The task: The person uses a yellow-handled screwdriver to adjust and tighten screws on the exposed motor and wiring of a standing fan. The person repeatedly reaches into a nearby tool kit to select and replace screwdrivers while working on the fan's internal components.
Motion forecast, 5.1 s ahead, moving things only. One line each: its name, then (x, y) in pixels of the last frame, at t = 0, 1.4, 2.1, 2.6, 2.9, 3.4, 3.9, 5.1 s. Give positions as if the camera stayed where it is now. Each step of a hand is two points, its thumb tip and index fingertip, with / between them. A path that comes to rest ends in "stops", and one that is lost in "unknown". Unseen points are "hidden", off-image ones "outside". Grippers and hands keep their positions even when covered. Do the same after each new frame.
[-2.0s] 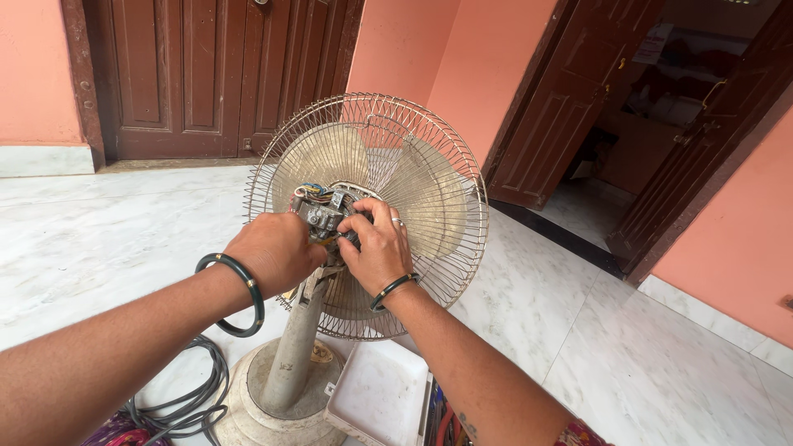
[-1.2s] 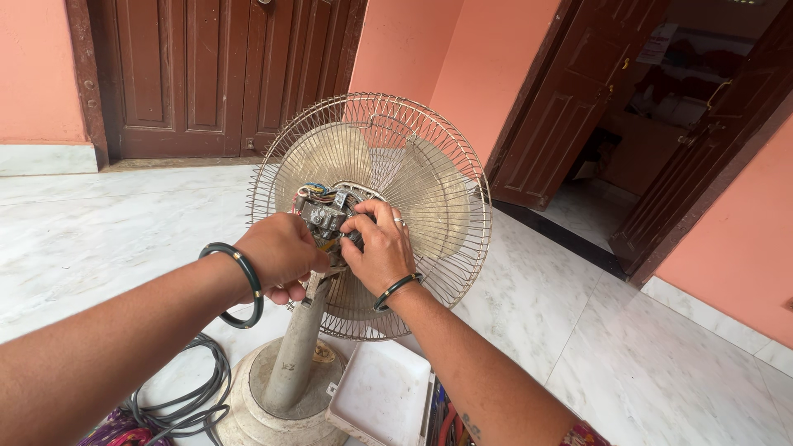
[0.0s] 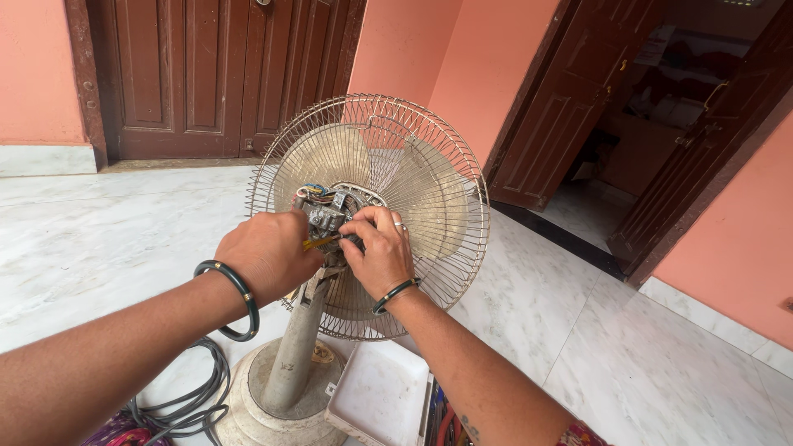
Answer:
yellow-handled screwdriver: (315, 243) (328, 240) (318, 246) (323, 245) (312, 253) (325, 245) (311, 337) (286, 445)
left hand: (313, 259)/(294, 246) (312, 256)/(302, 245) (316, 263)/(303, 255) (316, 244)/(310, 270) (309, 244)/(316, 271) (322, 246)/(309, 274) (306, 341)/(285, 358) outside/(261, 442)
right hand: (344, 245)/(345, 234) (345, 245)/(347, 232) (343, 245)/(346, 233) (344, 245)/(346, 233) (345, 244)/(345, 234) (345, 243)/(350, 233) (346, 343)/(344, 335) outside

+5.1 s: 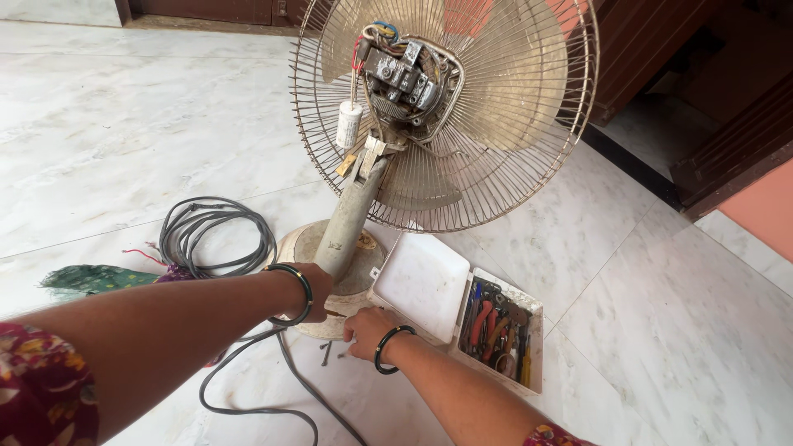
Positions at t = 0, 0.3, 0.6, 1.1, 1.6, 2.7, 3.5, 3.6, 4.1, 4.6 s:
yellow-handled screwdriver: (330, 312) (331, 281) (345, 229) (390, 135) (305, 25) (349, 33) (353, 47) (354, 49) (351, 58) (340, 51)
beige standing fan with wire cage: (396, 129) (396, 129) (396, 129) (396, 129) (397, 108) stops
left hand: (317, 314)/(305, 306) (319, 287)/(293, 282) (336, 239)/(335, 227) (380, 126)/(372, 118) (310, 31)/(298, 31) (328, 40)/(347, 19) (322, 57)/(339, 42) (320, 59)/(336, 46) (342, 77)/(313, 87) (338, 62)/(302, 58)
right hand: (352, 353)/(351, 343) (356, 308)/(362, 304) (354, 238)/(378, 231) (402, 155)/(422, 142) (376, 90)/(467, 37) (360, 129)/(412, 32) (362, 118)/(419, 26) stops

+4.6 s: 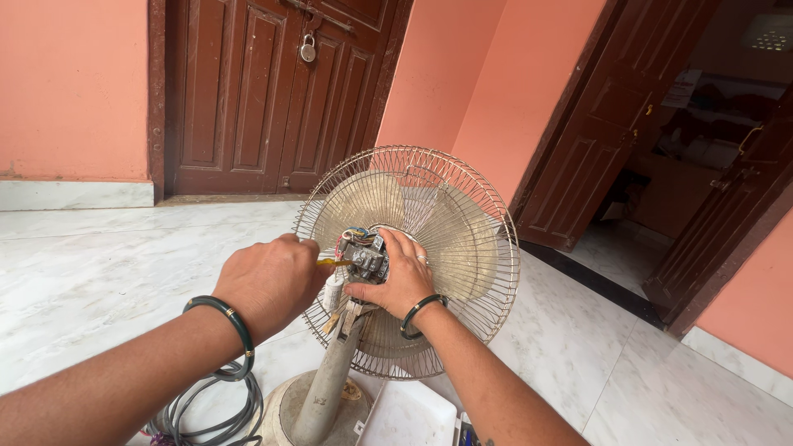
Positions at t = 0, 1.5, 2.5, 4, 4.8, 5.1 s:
yellow-handled screwdriver: (328, 263) (336, 271) (339, 269) (357, 253) (355, 252) (351, 246)
left hand: (327, 270)/(304, 269) (321, 290)/(319, 266) (320, 279)/(308, 284) (359, 267)/(350, 258) (358, 264)/(351, 260) (360, 260)/(347, 267)

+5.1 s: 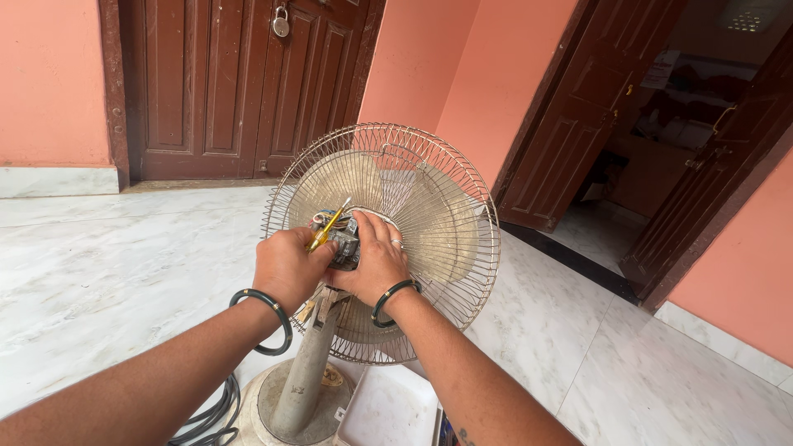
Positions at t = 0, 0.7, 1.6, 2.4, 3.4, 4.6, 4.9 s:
yellow-handled screwdriver: (325, 232) (324, 235) (322, 229) (301, 245) outside (317, 429) (298, 373)
left hand: (334, 245)/(321, 253) (340, 257)/(322, 235) (335, 245)/(321, 247) (318, 265)/(309, 275) outside (321, 443)/(310, 433) (300, 385)/(293, 375)
right hand: (323, 281)/(360, 212) (327, 282)/(360, 212) (320, 280)/(359, 211) (325, 288)/(365, 216) outside/(367, 435) (332, 381)/(338, 375) (336, 325)/(352, 306)

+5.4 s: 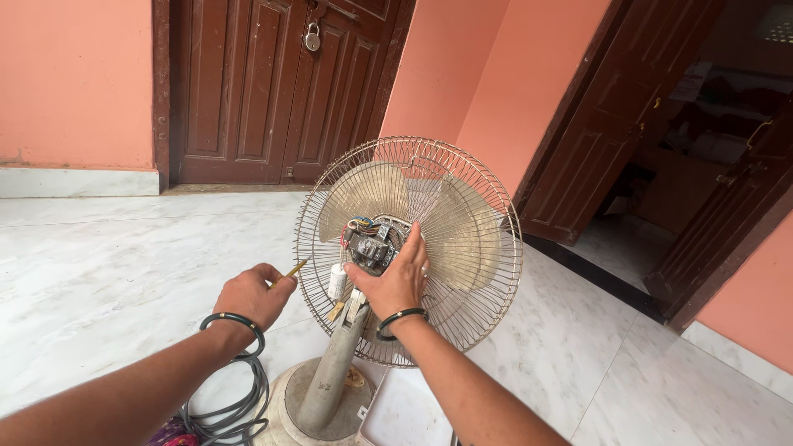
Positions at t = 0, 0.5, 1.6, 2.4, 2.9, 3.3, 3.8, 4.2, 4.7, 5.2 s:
yellow-handled screwdriver: (292, 271) (308, 257) (352, 215) (357, 221) (367, 239) (367, 259) (359, 229) (396, 239) hidden hidden
left hand: (291, 279)/(279, 287) (308, 265)/(298, 278) (359, 227)/(352, 234) (359, 230)/(359, 242) (375, 249)/(373, 260) (376, 266)/(369, 265) (363, 237)/(365, 224) (392, 247)/(393, 235) (391, 267)/(400, 255) (392, 267)/(400, 256)
right hand: (347, 268)/(421, 224) (351, 267)/(419, 224) (435, 249)/(443, 234) (380, 236)/(382, 242) (390, 245)/(387, 243) (384, 266)/(398, 244) (385, 264)/(414, 248) stops

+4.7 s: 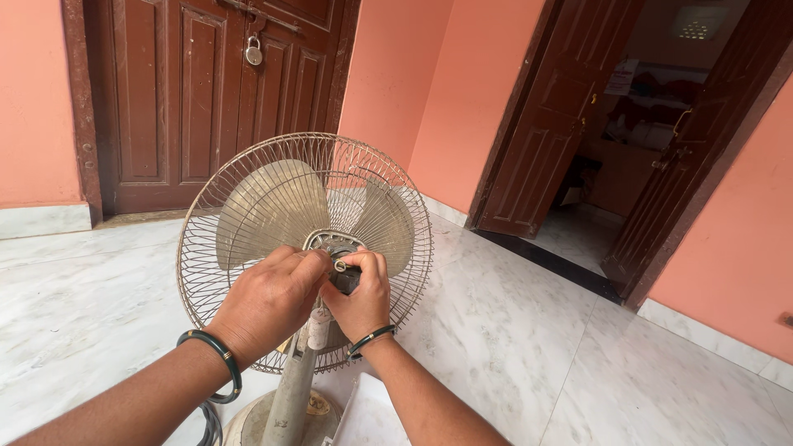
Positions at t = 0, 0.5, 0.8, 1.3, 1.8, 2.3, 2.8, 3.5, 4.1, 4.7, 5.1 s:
left hand: (314, 285)/(320, 272) (316, 285)/(321, 273) (314, 290)/(327, 269) (336, 278)/(311, 282) (318, 281)/(309, 287) (326, 268)/(311, 283) (317, 284)/(302, 268) (316, 279)/(305, 269) (324, 274)/(305, 290) (314, 278)/(306, 271) (324, 284)/(314, 284)

